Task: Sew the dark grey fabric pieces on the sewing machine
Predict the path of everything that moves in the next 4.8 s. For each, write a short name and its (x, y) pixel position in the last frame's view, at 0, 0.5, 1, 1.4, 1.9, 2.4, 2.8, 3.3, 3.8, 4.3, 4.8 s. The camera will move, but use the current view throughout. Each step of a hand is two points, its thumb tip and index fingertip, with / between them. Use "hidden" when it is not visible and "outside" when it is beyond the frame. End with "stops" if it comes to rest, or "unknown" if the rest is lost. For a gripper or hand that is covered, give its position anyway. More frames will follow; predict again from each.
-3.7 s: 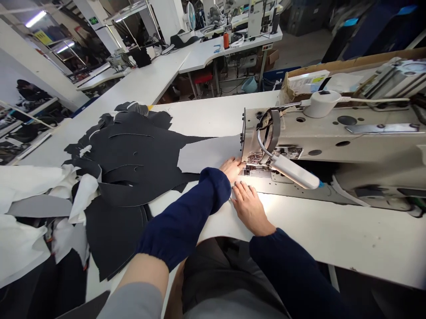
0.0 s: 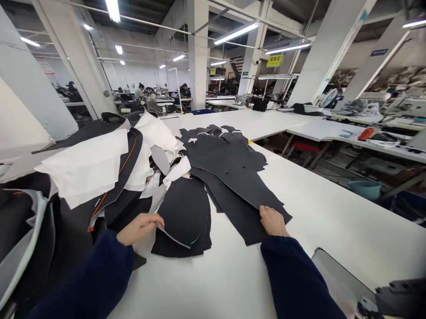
large dark grey fabric panel: (232, 170) (230, 199) (256, 214) (252, 208) (251, 201) (251, 199) (256, 204) (251, 202) (250, 200) (250, 200) (247, 197)
small rounded fabric piece, dark grey with light grey back: (184, 211) (263, 282) (289, 314) (275, 275) (278, 265) (281, 264) (292, 274) (289, 269) (292, 259) (295, 250) (295, 241)
left hand: (156, 221)/(164, 226) outside outside outside/(330, 317) (342, 305)/(334, 302) (347, 310)/(343, 304) outside outside outside outside (338, 312)/(350, 314)
right hand: (266, 218)/(261, 216) outside outside outside outside outside outside outside outside (299, 318)/(315, 313) (318, 314)/(322, 302)

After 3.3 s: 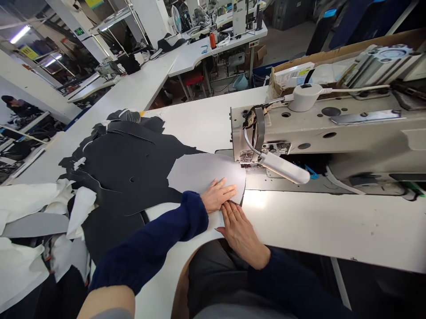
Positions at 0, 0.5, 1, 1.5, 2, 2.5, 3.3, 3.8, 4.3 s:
large dark grey fabric panel: (133, 171) (132, 170) (131, 170) (128, 170) (120, 174) (113, 177) (241, 259) hidden hidden
small rounded fabric piece, dark grey with light grey back: (207, 176) (206, 169) (205, 162) (204, 156) (205, 154) (208, 151) (304, 265) hidden hidden
small rounded fabric piece, dark grey with light grey back: (115, 242) (115, 242) (115, 242) (115, 242) (115, 242) (115, 242) (115, 242) (115, 242) (105, 234)
left hand: (223, 199)/(236, 192) (225, 189)/(238, 185) (231, 180)/(239, 175) (233, 170)/(239, 164) (234, 170)/(241, 163) (219, 167)/(221, 161) (211, 278)/(218, 263) (210, 254)/(215, 230) (117, 267)/(128, 249)
right hand: (217, 226)/(222, 207) (215, 210)/(222, 193) (219, 196)/(225, 184) (225, 183)/(226, 174) (239, 194)/(237, 185) (239, 193)/(240, 183) unknown

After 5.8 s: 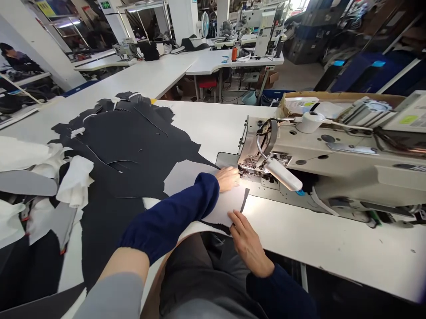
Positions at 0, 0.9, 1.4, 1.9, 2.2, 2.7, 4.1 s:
large dark grey fabric panel: (136, 155) (139, 152) (139, 146) (142, 146) (143, 148) (143, 149) (138, 149)
small rounded fabric piece, dark grey with light grey back: (203, 191) (203, 175) (205, 173) (210, 173) (210, 172) (210, 167) (209, 155)
left hand: (240, 184)/(235, 183) (237, 171)/(233, 170) (238, 168)/(235, 168) (218, 200)/(227, 195) (217, 198)/(231, 195) (220, 187)/(234, 186) (233, 172)/(238, 169)
right hand: (237, 230)/(229, 230) (236, 206)/(225, 199) (236, 206)/(224, 200) (228, 213)/(224, 206) (228, 211)/(227, 202) (225, 204)/(226, 195) (237, 190)/(234, 183)

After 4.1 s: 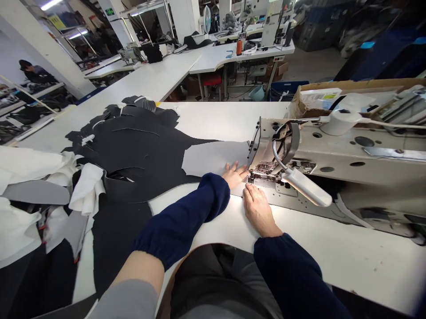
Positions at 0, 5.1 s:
left hand: (242, 177)/(248, 173) (254, 189)/(252, 188)
right hand: (248, 198)/(244, 190) (235, 205)/(234, 208)

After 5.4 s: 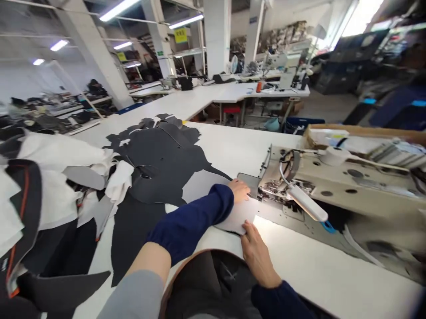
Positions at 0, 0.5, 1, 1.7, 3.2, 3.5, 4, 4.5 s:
large dark grey fabric panel: (163, 167) (167, 167) (169, 164) (171, 161) (174, 161) (173, 160) (169, 161) (160, 162)
small rounded fabric piece, dark grey with light grey back: (216, 198) (218, 200) (222, 194) (224, 193) (227, 184) (228, 179) (227, 176) (227, 174)
left hand: (249, 199)/(246, 195) (247, 198)/(247, 196) (252, 192)/(250, 191) (253, 212)/(259, 202) (248, 206)/(255, 205) (251, 202)/(257, 199) (252, 196)/(257, 192) (247, 195)/(254, 190)
right hand: (248, 240)/(240, 240) (247, 242)/(238, 237) (253, 234)/(244, 232) (255, 233)/(249, 233) (233, 218)/(241, 209) (239, 212)/(243, 206) (248, 214)/(249, 207) (253, 231)/(254, 221)

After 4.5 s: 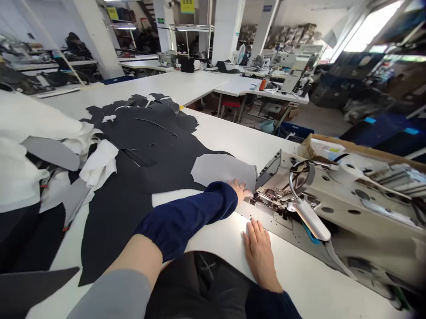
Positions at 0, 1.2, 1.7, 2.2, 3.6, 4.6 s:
large dark grey fabric panel: (152, 149) (247, 306) hidden hidden hidden hidden
small rounded fabric piece, dark grey with light grey back: (223, 172) outside hidden hidden hidden hidden
large dark grey fabric panel: hidden (158, 140) (158, 140) (158, 140) (160, 159) (155, 155)
small rounded fabric piece, dark grey with light grey back: hidden hidden (121, 217) (121, 217) (225, 215) (210, 191)
left hand: (241, 196)/(248, 191) (173, 276)/(205, 296) outside (123, 264)/(129, 235) (265, 243)/(262, 219) (246, 198)/(242, 198)
right hand: (245, 235)/(246, 224) outside unknown

